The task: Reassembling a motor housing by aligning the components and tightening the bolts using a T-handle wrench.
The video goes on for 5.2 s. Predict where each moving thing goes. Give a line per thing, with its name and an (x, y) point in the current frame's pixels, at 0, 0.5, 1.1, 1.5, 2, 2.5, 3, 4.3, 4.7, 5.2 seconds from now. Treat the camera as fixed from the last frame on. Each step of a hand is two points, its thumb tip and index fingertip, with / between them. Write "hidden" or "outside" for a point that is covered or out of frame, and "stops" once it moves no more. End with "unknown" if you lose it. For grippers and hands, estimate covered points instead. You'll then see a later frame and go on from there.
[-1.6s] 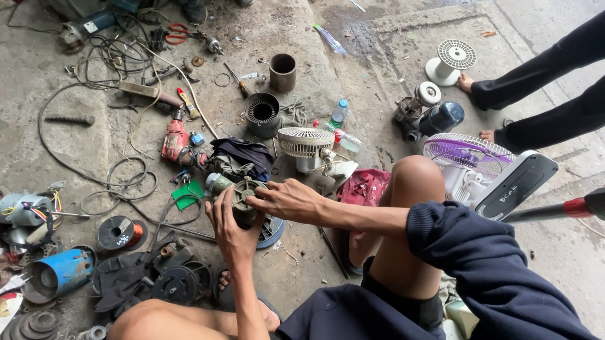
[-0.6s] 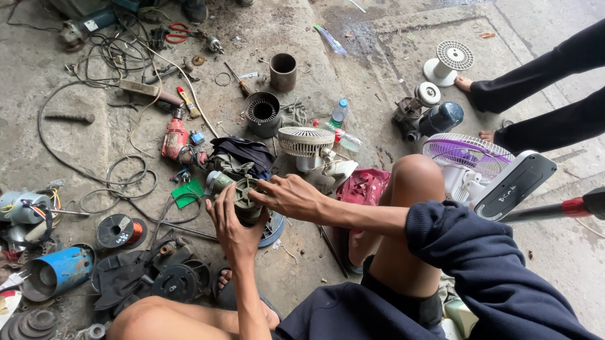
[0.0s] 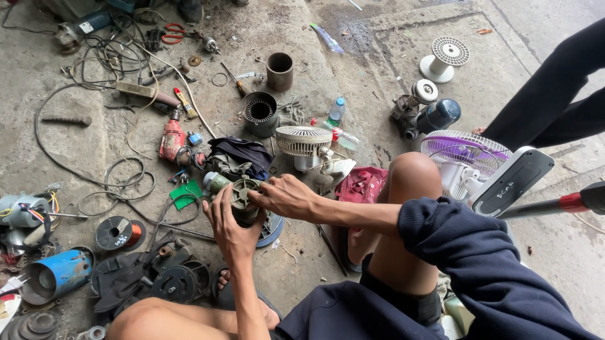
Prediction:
left hand: (262, 208)/(233, 184) (262, 209)/(232, 184) (263, 206)/(232, 184) (263, 207)/(233, 184) (262, 208)/(232, 184) (262, 207)/(230, 183) (263, 205)/(231, 183) (261, 207)/(230, 183) (255, 206)/(222, 184) (247, 209)/(211, 191)
right hand: (262, 196)/(262, 195) (254, 202)/(259, 190) (264, 197)/(261, 195) (262, 201)/(256, 193) (256, 200)/(258, 188) (253, 200)/(259, 188) (261, 198)/(265, 194) (258, 197)/(262, 195) (255, 198)/(250, 194) (246, 201)/(252, 193)

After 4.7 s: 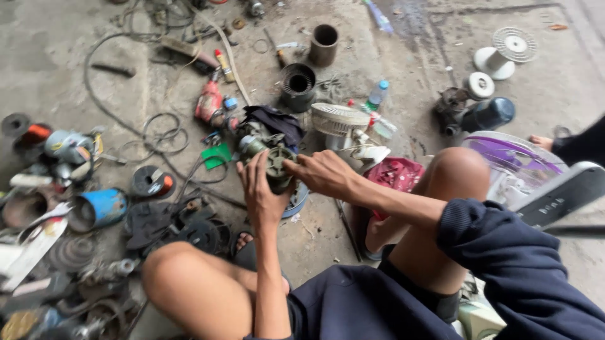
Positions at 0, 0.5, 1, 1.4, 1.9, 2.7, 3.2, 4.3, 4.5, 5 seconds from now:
left hand: (296, 179)/(269, 151) (288, 180)/(258, 156) (285, 181)/(255, 156) (284, 182)/(253, 157) (285, 181)/(254, 157) (286, 181)/(256, 157) stops
right hand: (297, 171)/(292, 166) (288, 173)/(295, 166) (284, 174)/(293, 167) (283, 174)/(284, 163) (289, 173)/(285, 164) (284, 176)/(288, 168) (284, 175)/(299, 172) (290, 167)/(298, 161) (288, 175)/(295, 166) (283, 176)/(286, 167)

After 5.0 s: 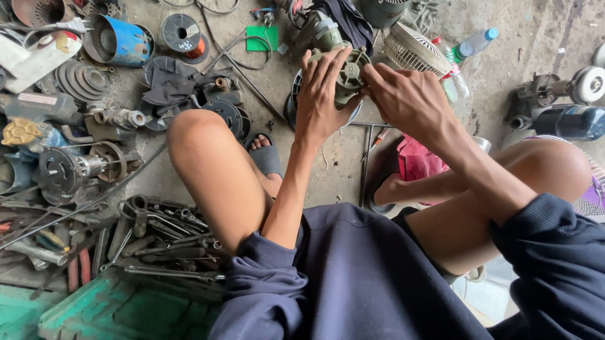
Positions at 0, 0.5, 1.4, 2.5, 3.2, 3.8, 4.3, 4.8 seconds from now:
long motor housing bolt: hidden hidden (374, 89) (350, 89) (349, 94) (347, 91) hidden hidden
left hand: (363, 94)/(349, 46) (366, 103)/(344, 46) (353, 103)/(350, 56) (351, 96)/(332, 47) (351, 96)/(333, 52) (350, 95)/(333, 50) (351, 95)/(336, 50) (351, 98)/(340, 51)
right hand: (365, 82)/(374, 71) (371, 83)/(375, 83) (377, 88)/(380, 103) (351, 86)/(355, 102) (354, 93)/(358, 85) (351, 92)/(356, 85) (366, 84)/(349, 79) (356, 90)/(353, 79)

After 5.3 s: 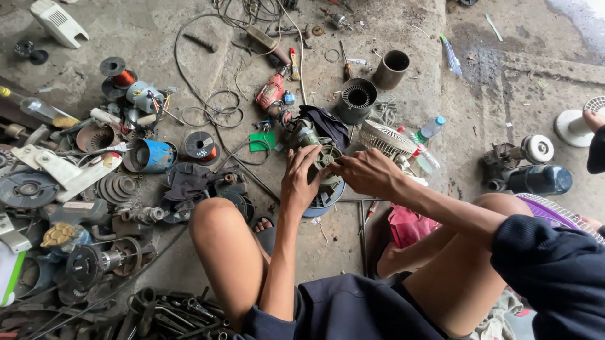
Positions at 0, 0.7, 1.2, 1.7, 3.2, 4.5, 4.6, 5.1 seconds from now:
right hand: (346, 169)/(340, 166) (346, 169)/(348, 164) (345, 169)/(352, 170) (344, 164)/(350, 159) (346, 171)/(353, 170) (350, 173)/(343, 171) (350, 175)/(340, 172) (364, 183)/(371, 171)

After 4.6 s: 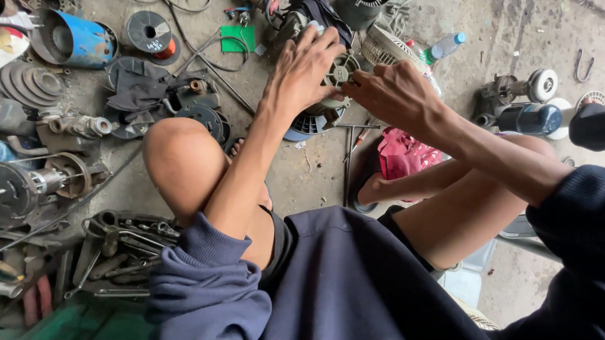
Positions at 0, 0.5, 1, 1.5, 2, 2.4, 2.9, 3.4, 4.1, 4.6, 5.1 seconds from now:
T-handle wrench: (348, 161) (348, 161) (349, 164) (363, 146) (482, 97) (453, 53) (424, 51) (428, 52) outside outside (562, 54)
left hand: (335, 93)/(338, 51) (339, 94)/(341, 48) (333, 100)/(338, 56) (334, 102)/(335, 53) (343, 98)/(341, 46) (345, 100)/(346, 48) (346, 103)/(349, 52) (367, 114)/(373, 48) (370, 99)/(380, 90) (369, 94)/(382, 83) (379, 100)/(376, 89)
right hand: (361, 89)/(349, 84) (371, 102)/(381, 85) (347, 166)/(356, 164) (359, 154)/(361, 153) (454, 120)/(462, 115) (464, 30)/(490, 15) (422, 40)/(451, 21) (406, 60)/(425, 33) outside outside (559, 45)/(467, 9)

